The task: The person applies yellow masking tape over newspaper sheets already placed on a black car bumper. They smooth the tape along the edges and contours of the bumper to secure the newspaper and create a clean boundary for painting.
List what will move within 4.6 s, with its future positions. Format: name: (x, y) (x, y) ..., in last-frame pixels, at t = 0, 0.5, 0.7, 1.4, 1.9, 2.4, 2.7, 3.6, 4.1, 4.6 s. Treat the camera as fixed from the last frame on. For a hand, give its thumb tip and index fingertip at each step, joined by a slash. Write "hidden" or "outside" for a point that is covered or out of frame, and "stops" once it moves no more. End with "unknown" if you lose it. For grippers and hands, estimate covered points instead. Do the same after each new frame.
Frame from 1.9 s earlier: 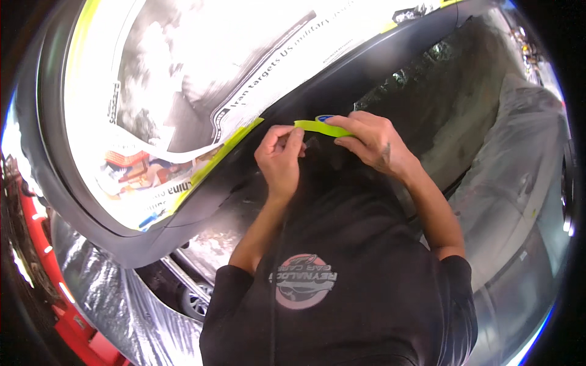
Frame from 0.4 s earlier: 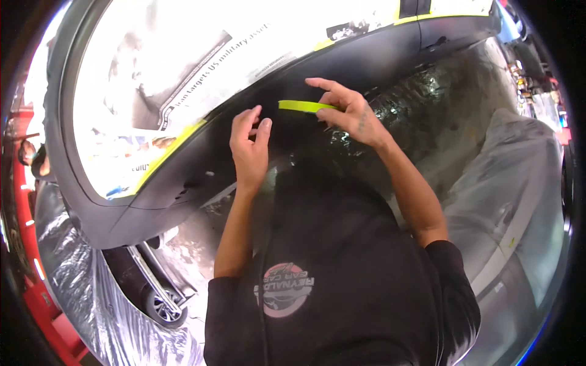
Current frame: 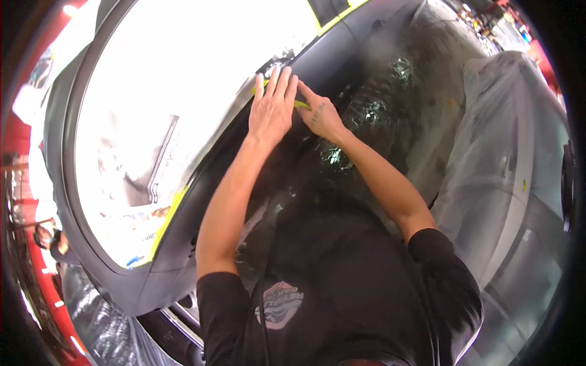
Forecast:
roll of yellow masking tape: (301, 105) (307, 90) (309, 85) (343, 57) (337, 66) (329, 77) (295, 115) (237, 130) hidden hidden
left hand: (284, 98)/(289, 77) (284, 84)/(286, 63) (288, 79)/(286, 62) (298, 70)/(295, 54) (301, 71)/(296, 49) (295, 90)/(293, 72) (276, 123)/(275, 116) (185, 191)/(187, 195) (185, 188)/(187, 193) (208, 176)/(195, 171)
right hand: (301, 108)/(297, 79) (307, 80)/(294, 49) (313, 80)/(303, 47) (326, 62)/(314, 38) (321, 68)/(310, 40) (340, 85)/(327, 54) (318, 124)/(292, 91) (240, 130)/(224, 139) (240, 124)/(225, 134) (234, 126)/(222, 134)

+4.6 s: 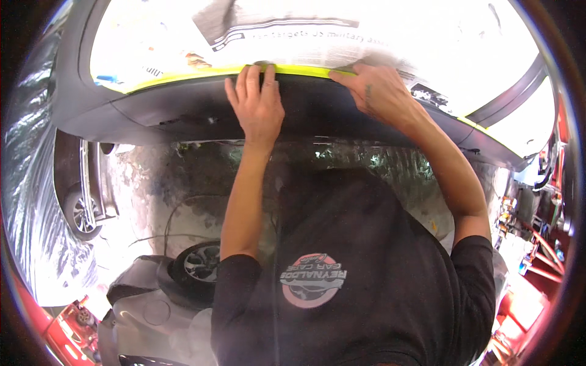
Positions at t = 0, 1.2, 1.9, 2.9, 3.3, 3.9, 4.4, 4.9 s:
roll of yellow masking tape: hidden hidden (425, 120) (446, 115) (462, 125) (462, 123) (462, 123) hidden
left hand: (275, 83)/(272, 66) (327, 95)/(324, 68) (346, 101)/(353, 77) (392, 112)/(402, 93) (397, 110)/(407, 92) (419, 108)/(432, 98) (423, 106)/(436, 101) (417, 108)/(432, 99)
right hand: (353, 84)/(334, 73) (392, 95)/(374, 81) (417, 130)/(420, 120) (438, 111)/(444, 119) (451, 122)/(456, 128) (455, 120)/(453, 127) (455, 122)/(453, 127) (456, 113)/(455, 118)

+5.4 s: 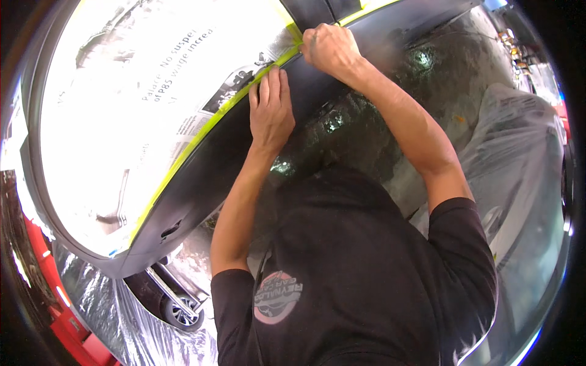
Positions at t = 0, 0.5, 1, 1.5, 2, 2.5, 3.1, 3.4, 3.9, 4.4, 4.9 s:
roll of yellow masking tape: hidden hidden (328, 30) (333, 32) (337, 34) (355, 102) (324, 117) (305, 148) (279, 191) (209, 194) (193, 174)
left hand: (283, 97)/(281, 73) (263, 110)/(255, 86) (294, 85)/(295, 57) (295, 86)/(304, 57) (303, 77)/(306, 51) (317, 78)/(313, 49) (276, 123)/(273, 105) (292, 135)/(293, 129) (273, 158)/(272, 155) (248, 86)/(245, 81) (301, 30)/(299, 21)
right hand: (303, 44)/(314, 43) (308, 45)/(320, 43) (314, 42)/(322, 46) (322, 37)/(326, 39) (329, 43)/(333, 48) (357, 99)/(355, 112) (327, 129)/(322, 135) (298, 160)/(299, 160) (270, 199)/(281, 186) (207, 211)/(223, 186) (195, 186)/(204, 160)

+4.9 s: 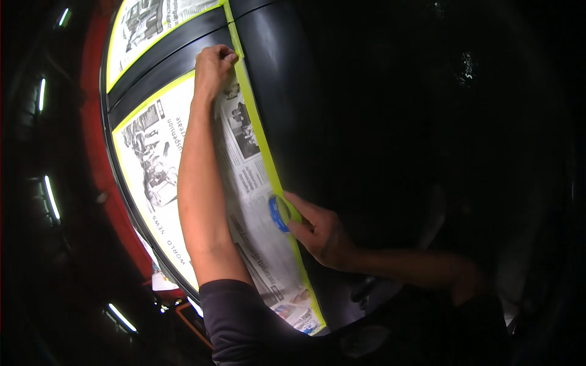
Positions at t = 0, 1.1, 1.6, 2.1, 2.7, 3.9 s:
roll of yellow masking tape: (283, 213) (314, 193) (313, 194) (318, 193) (311, 170) (293, 214)
right hand: (293, 223)/(289, 194) (310, 220)/(297, 191) (310, 223)/(293, 195) (319, 218)/(303, 189) (312, 199)/(297, 170) (299, 225)/(294, 198)

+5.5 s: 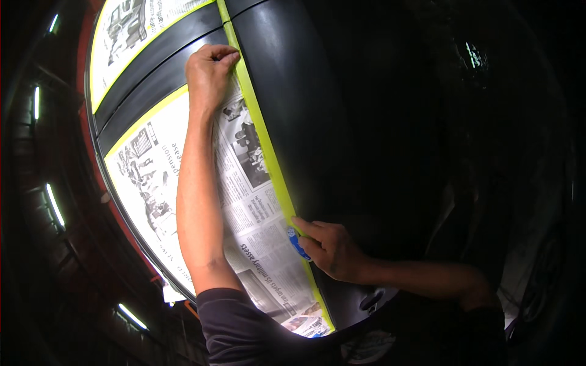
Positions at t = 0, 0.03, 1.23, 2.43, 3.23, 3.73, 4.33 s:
roll of yellow masking tape: (300, 242) (300, 242) (299, 250) (293, 268) (291, 273) (300, 271) (305, 269)
right hand: (304, 240)/(295, 220) (304, 240)/(295, 220) (301, 269)/(297, 238) (294, 282)/(289, 259) (290, 288)/(284, 260) (299, 283)/(293, 256) (304, 280)/(299, 253)

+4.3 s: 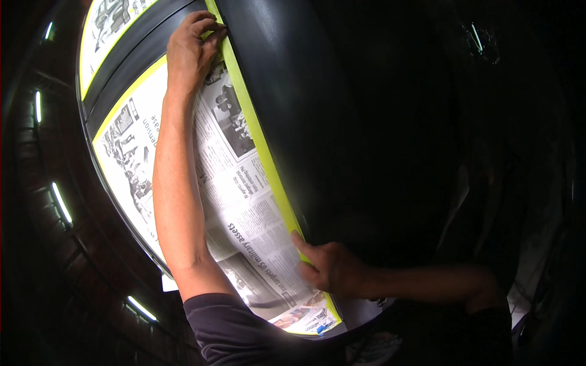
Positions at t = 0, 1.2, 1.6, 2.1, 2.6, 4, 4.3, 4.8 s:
roll of yellow masking tape: (303, 253) (310, 258) (314, 292) (320, 286) (321, 294) hidden hidden hidden
left hand: (221, 31)/(220, 25) (229, 59)/(230, 53) (229, 58)/(230, 51) (228, 54)/(227, 46) (213, 100)/(241, 78) (223, 130)/(253, 97) (221, 134)/(253, 101) (229, 152)/(260, 122)
right hand: (302, 266)/(297, 234) (310, 277)/(305, 240) (311, 308)/(308, 281) (325, 298)/(316, 277) (322, 312)/(317, 292) (332, 321)/(331, 312) (333, 316)/(328, 304) (331, 317)/(327, 301)

